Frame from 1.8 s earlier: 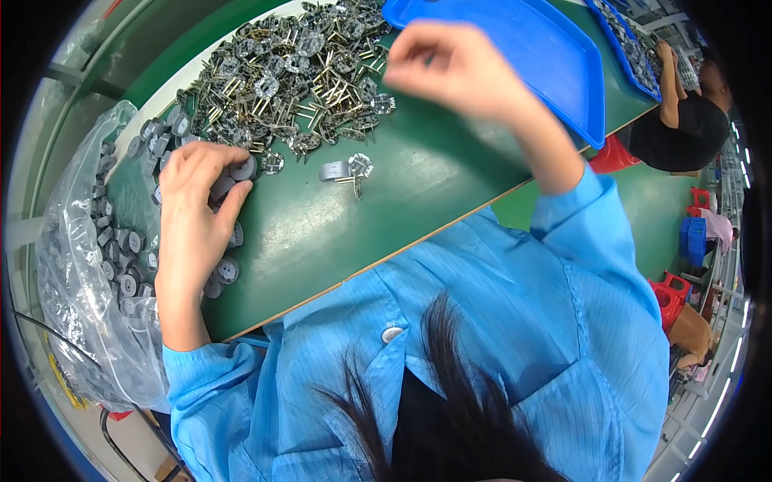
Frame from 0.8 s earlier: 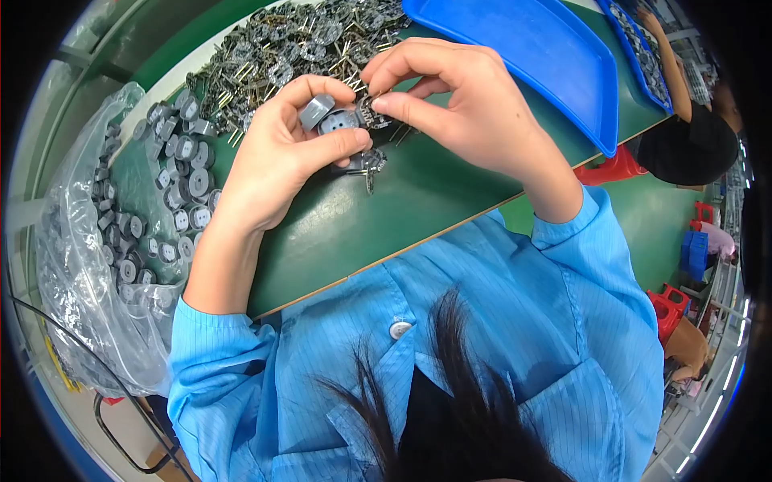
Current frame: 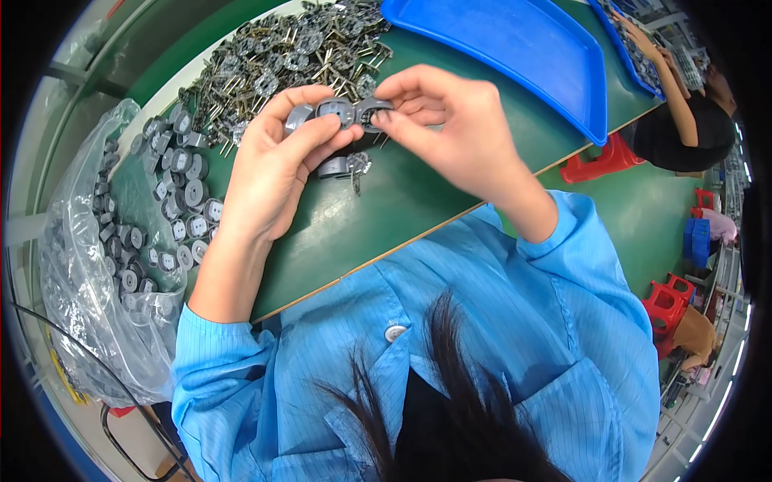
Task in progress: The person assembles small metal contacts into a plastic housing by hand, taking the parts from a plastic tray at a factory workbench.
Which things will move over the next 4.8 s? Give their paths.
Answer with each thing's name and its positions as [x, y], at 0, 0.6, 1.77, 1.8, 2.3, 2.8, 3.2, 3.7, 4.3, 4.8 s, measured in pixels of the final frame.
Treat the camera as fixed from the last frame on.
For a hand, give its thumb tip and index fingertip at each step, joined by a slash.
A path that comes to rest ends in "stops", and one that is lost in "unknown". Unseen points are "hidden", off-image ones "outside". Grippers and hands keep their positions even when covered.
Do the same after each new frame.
gray plastic housing: [373, 114] [422, 4] hidden hidden hidden hidden hidden hidden hidden hidden
gray plastic housing: [334, 113] [320, 112] [347, 124] [349, 125] [357, 128] [393, 89] [416, 9] hidden hidden hidden
gray plastic housing: [299, 119] [290, 117] [310, 137] [310, 136] [323, 136] [319, 113] [311, 101] [292, 93] [309, 96] [380, 184]
round metal contact with pins: [375, 114] [423, 4] hidden hidden hidden hidden hidden hidden hidden hidden
round metal contact with pins: [386, 131] [386, 131] [407, 126] [407, 129] [353, 129] [392, 91] [416, 9] hidden hidden hidden
round metal contact with pins: [358, 163] [358, 163] [358, 163] [358, 163] [358, 163] [358, 163] [358, 163] [352, 171] [371, 155] [404, 153]
left hand: [333, 116]/[332, 93] [317, 111]/[317, 85] [358, 146]/[337, 109] [360, 147]/[339, 111] [361, 147]/[346, 113] [324, 112]/[327, 89] [312, 102]/[304, 77] [305, 98]/[303, 71] [322, 111]/[310, 75] [379, 216]/[393, 175]
right hand: [379, 119]/[383, 98] [422, 3]/[430, 2] [411, 123]/[412, 102] [407, 123]/[407, 103] [365, 120]/[364, 101] [405, 96]/[403, 74] [421, 13]/[434, 13] [368, 172]/[349, 167] [381, 165]/[385, 150] [403, 167]/[393, 145]

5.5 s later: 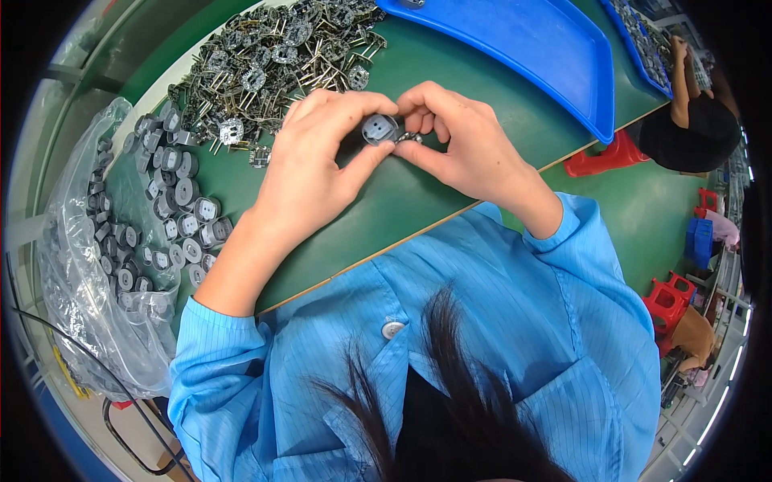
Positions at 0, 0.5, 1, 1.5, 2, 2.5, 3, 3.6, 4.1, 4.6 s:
gray plastic housing: [380, 129] [353, 119] [350, 124] [350, 129] [353, 147] [441, 15] [429, 11] hidden hidden hidden
gray plastic housing: hidden hidden hidden hidden hidden hidden [172, 131] [291, 78] [315, 87] [355, 103]
gray plastic housing: hidden hidden hidden hidden hidden hidden hidden [275, 113] [279, 106] [315, 108]
round metal contact with pins: [408, 137] [368, 119] [351, 123] [351, 127] [356, 145] [442, 15] [429, 11] hidden hidden hidden
left hand: [379, 147]/[382, 109] [376, 139]/[361, 96] [368, 136]/[346, 107] [373, 141]/[350, 113] [369, 161]/[349, 129] [177, 171]/[173, 146] [174, 141]/[162, 131] [264, 76]/[293, 60] [302, 99]/[299, 77] [331, 102]/[335, 83]
right hand: [404, 148]/[401, 125] [380, 119]/[381, 107] [357, 115]/[371, 99] [365, 126]/[381, 118] [361, 147]/[373, 127] [444, 16]/[451, 13] [423, 10]/[433, 11] outside [374, 108]/[365, 93] [402, 125]/[393, 110]

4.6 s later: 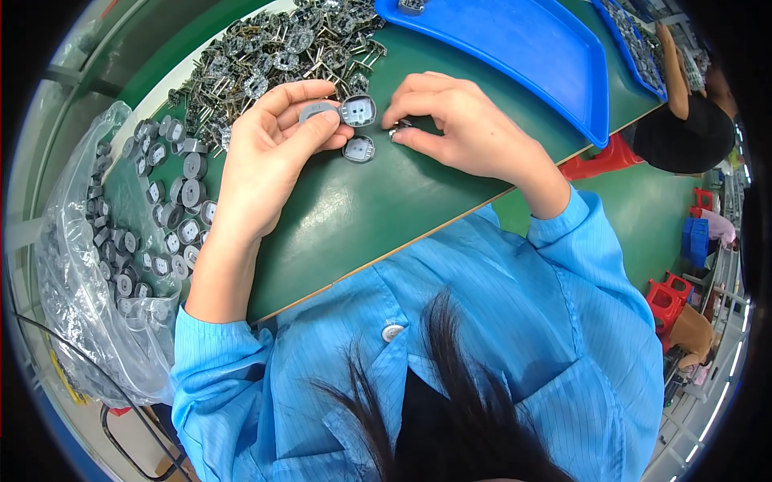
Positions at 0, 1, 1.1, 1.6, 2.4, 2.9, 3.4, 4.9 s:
gray plastic housing: [358, 149] [358, 149] [358, 149] [358, 149] [419, 166] [429, 187] [429, 187] [324, 105]
gray plastic housing: [357, 111] [379, 126] [409, 46] hidden hidden hidden hidden hidden
gray plastic housing: [317, 116] [349, 126] [323, 111] [294, 97] [347, 127] [355, 124] [355, 127] hidden
round metal contact with pins: [399, 127] [382, 135] [409, 51] hidden hidden hidden hidden hidden
round metal contact with pins: hidden hidden hidden hidden [406, 126] [409, 120] [353, 127] hidden
left hand: [334, 110]/[337, 91] [341, 115]/[346, 104] [344, 109]/[331, 87] [305, 102]/[288, 72] [364, 152]/[357, 106] [364, 148]/[356, 104] [370, 145]/[354, 111] [327, 104]/[327, 83]
right hand: [402, 132]/[393, 117] [397, 133]/[390, 110] [421, 61]/[420, 36] outside [427, 125]/[422, 123] [413, 115]/[406, 107] [364, 118]/[363, 104] [377, 125]/[356, 110]

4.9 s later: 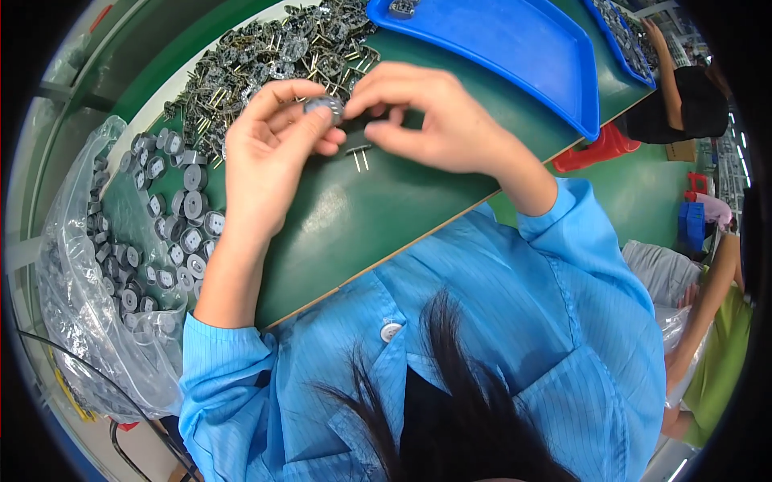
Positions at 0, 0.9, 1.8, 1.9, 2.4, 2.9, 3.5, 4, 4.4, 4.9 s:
gray plastic housing: [323, 111] [328, 127] [353, 126] [352, 125] [354, 136] [365, 157] [384, 159] outside outside hidden
bunch of gray plastic housings: hidden hidden hidden hidden hidden hidden hidden [254, 207] [248, 135] [304, 111]
round metal contact with pins: [358, 151] [426, 125] [354, 123] [353, 122] [356, 135] [366, 155] [384, 159] outside outside hidden
left hand: [326, 110]/[325, 89] [344, 145]/[343, 102] [377, 144]/[357, 100] [373, 143]/[356, 99] [364, 146]/[351, 114] [379, 172]/[356, 144] [253, 249]/[248, 204] [274, 215]/[249, 186] [231, 116]/[243, 88] [305, 100]/[320, 79]
right hand: [374, 129]/[354, 114] [433, 131]/[431, 110] [359, 122]/[366, 114] [361, 119]/[371, 113] [367, 141]/[367, 122] [376, 160]/[373, 140] [388, 162]/[395, 142] outside outside [415, 145]/[404, 144]

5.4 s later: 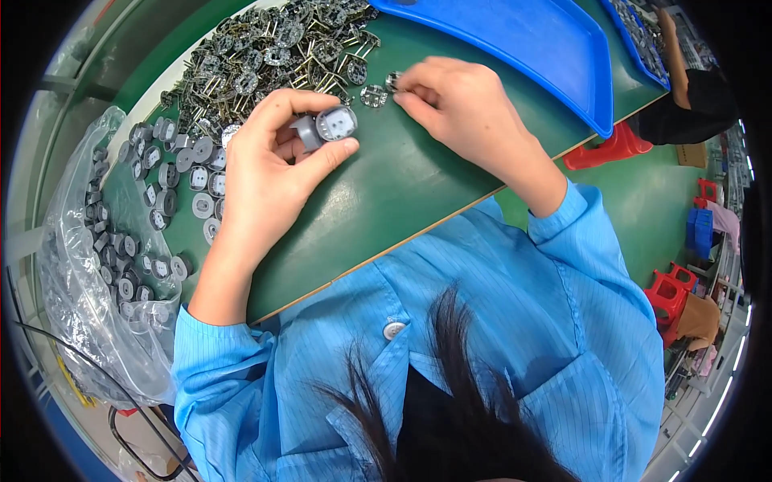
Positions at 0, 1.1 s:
bunch of gray plastic housings: [326, 127] [344, 141]
round metal contact with pins: [394, 82] [354, 134]
left hand: [347, 142]/[332, 103] [357, 157]/[344, 118]
right hand: [407, 97]/[402, 86] [365, 134]/[365, 117]

